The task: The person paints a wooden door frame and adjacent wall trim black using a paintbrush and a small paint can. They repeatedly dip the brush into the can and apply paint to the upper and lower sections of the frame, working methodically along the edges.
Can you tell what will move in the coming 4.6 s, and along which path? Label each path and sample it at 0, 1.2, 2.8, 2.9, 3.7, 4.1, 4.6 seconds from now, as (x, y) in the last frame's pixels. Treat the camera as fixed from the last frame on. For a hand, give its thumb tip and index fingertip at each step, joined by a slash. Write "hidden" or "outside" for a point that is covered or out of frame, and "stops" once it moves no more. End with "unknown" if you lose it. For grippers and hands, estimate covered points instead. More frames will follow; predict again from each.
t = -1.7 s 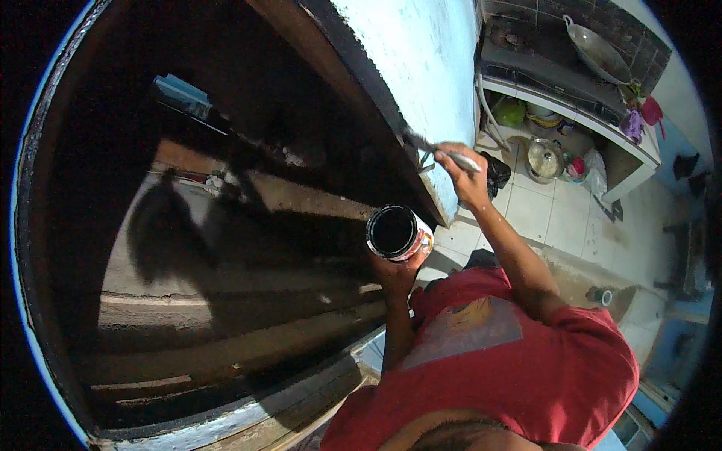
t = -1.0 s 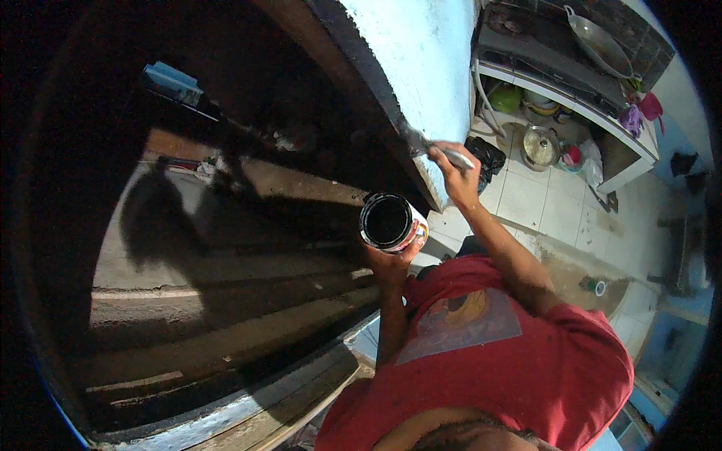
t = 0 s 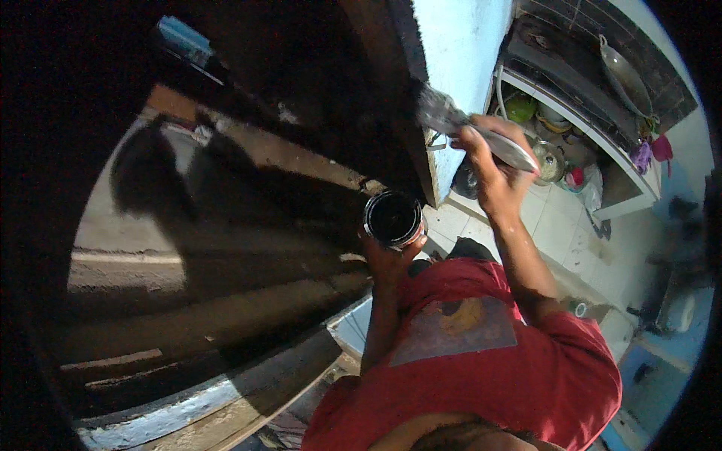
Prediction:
small can of black paint: (395, 220) (442, 226) (458, 203) (458, 202) (426, 200) (424, 197) (427, 204)
paintbrush with silvery handle: (472, 131) (457, 227) (479, 200) (479, 197) (480, 181) (488, 103) outside
left hand: (424, 240)/(380, 209) (459, 251)/(419, 207) (475, 232)/(438, 188) (476, 231)/(439, 186) (445, 235)/(420, 184) (445, 229)/(414, 183) (447, 238)/(425, 195)
right hand: (464, 136)/(470, 125) (456, 234)/(457, 218) (476, 209)/(478, 200) (476, 204)/(479, 198) (496, 175)/(492, 172) (481, 110)/(491, 89) outside

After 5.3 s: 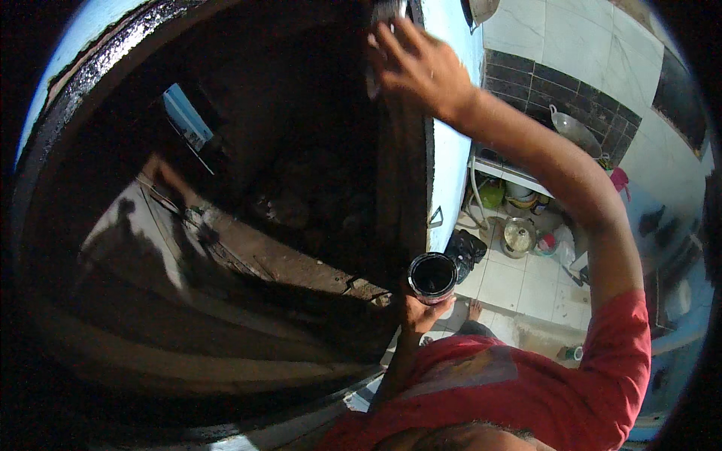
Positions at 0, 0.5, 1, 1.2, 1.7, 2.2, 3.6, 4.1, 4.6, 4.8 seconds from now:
small can of black paint: (432, 277) (438, 280) (437, 278) (433, 279) (424, 279) (418, 279) (409, 294) (412, 297) (405, 299) (402, 304)
paintbrush with silvery handle: (380, 43) (395, 65) (412, 177) (410, 209) (419, 196) (409, 180) (409, 224) (424, 225) (433, 245) (429, 255)
left hand: (455, 302)/(432, 269) (454, 303)/(441, 277) (454, 304)/(438, 276) (453, 306)/(436, 277) (445, 298)/(422, 274) (438, 299)/(412, 273) (428, 308)/(399, 286) (431, 308)/(405, 287) (425, 311)/(399, 291) (420, 317)/(394, 297)
right hand: (382, 83)/(366, 45) (404, 88)/(408, 81) (417, 211)/(407, 198) (421, 222)/(413, 209) (419, 233)/(420, 230) (416, 215)/(403, 196) (403, 254)/(403, 245) (424, 241)/(421, 221) (439, 250)/(433, 233) (437, 266)/(429, 243)

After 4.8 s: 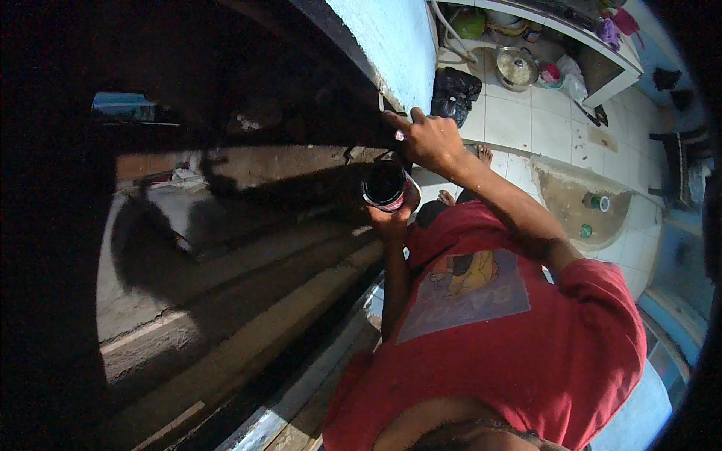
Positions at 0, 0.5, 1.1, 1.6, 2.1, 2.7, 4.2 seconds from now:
small can of black paint: (387, 187) (385, 194) (426, 173) (448, 171) (446, 170) (427, 164) (388, 184)
paintbrush with silvery handle: (397, 126) (389, 131) (452, 164) (453, 170) (471, 166) (474, 140) (417, 101)
left hand: (412, 198)/(376, 181) (408, 206)/(372, 189) (450, 197)/(401, 158) (466, 193)/(422, 152) (464, 194)/(418, 150) (453, 190)/(410, 151) (416, 197)/(382, 174)
right hand: (411, 137)/(391, 111) (398, 150)/(387, 126) (449, 172)/(449, 157) (452, 180)/(450, 163) (466, 173)/(471, 158) (479, 124)/(479, 138) (423, 93)/(426, 102)

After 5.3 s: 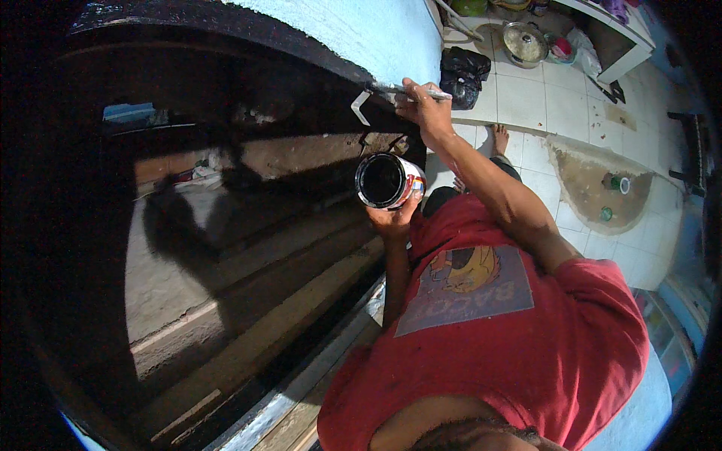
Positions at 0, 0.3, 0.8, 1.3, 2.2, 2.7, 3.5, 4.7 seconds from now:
small can of black paint: (387, 182) (387, 181) (388, 182) (388, 183) (389, 181) (395, 188) (438, 149) (454, 142)
paintbrush with silvery handle: (408, 92) (426, 107) (420, 97) (400, 81) (409, 87) (444, 104) (467, 101) (432, 93)
left hand: (416, 193)/(377, 170) (416, 193)/(376, 169) (415, 194)/(378, 170) (415, 193)/(377, 170) (417, 192)/(381, 169) (423, 194)/(384, 178) (459, 153)/(425, 149) (470, 151)/(442, 141)
right hand: (409, 84)/(414, 93) (424, 95)/(425, 102) (419, 91)/(421, 98) (397, 75)/(405, 87) (412, 77)/(418, 90) (447, 95)/(450, 102) (468, 104)/(467, 98) (433, 98)/(431, 88)

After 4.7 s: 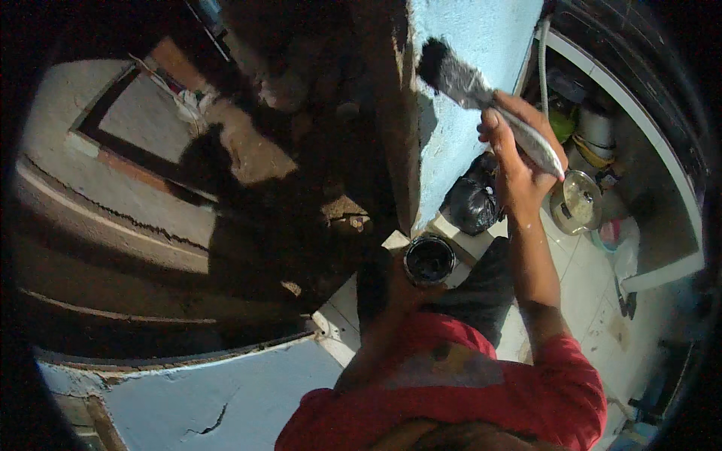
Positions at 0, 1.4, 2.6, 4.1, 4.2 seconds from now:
small can of black paint: (430, 260) (424, 269) (410, 270) (404, 279) (404, 279)
paintbrush with silvery handle: (491, 107) (468, 66) (442, 192) (432, 200) (432, 205)
left hand: (443, 286)/(414, 247) (442, 287)/(416, 255) (432, 290)/(399, 259) (428, 299)/(394, 266) (428, 299)/(394, 266)
right hand: (488, 117)/(496, 99) (458, 82)/(458, 65) (437, 194)/(438, 187) (430, 205)/(433, 196) (430, 212)/(433, 203)

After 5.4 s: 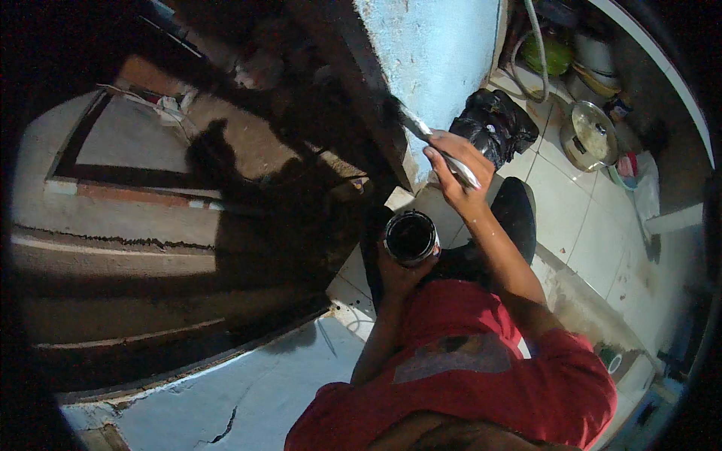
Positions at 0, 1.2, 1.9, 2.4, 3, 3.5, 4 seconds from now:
small can of black paint: (411, 238) (414, 237) (434, 241) (442, 243) (443, 245) (454, 255) (449, 246)
paintbrush with silvery handle: (433, 141) (431, 167) (452, 246) (446, 241) (458, 252) (490, 250) (473, 251)
left hand: (437, 256)/(395, 225) (437, 257)/(395, 227) (448, 264)/(408, 223) (451, 261)/(414, 224) (452, 266)/(420, 229) (463, 280)/(427, 236) (461, 270)/(424, 227)
right hand: (430, 152)/(432, 144) (433, 173)/(434, 165) (454, 252)/(449, 239) (446, 252)/(443, 232) (455, 259)/(457, 248) (488, 254)/(492, 244) (473, 258)/(474, 247)

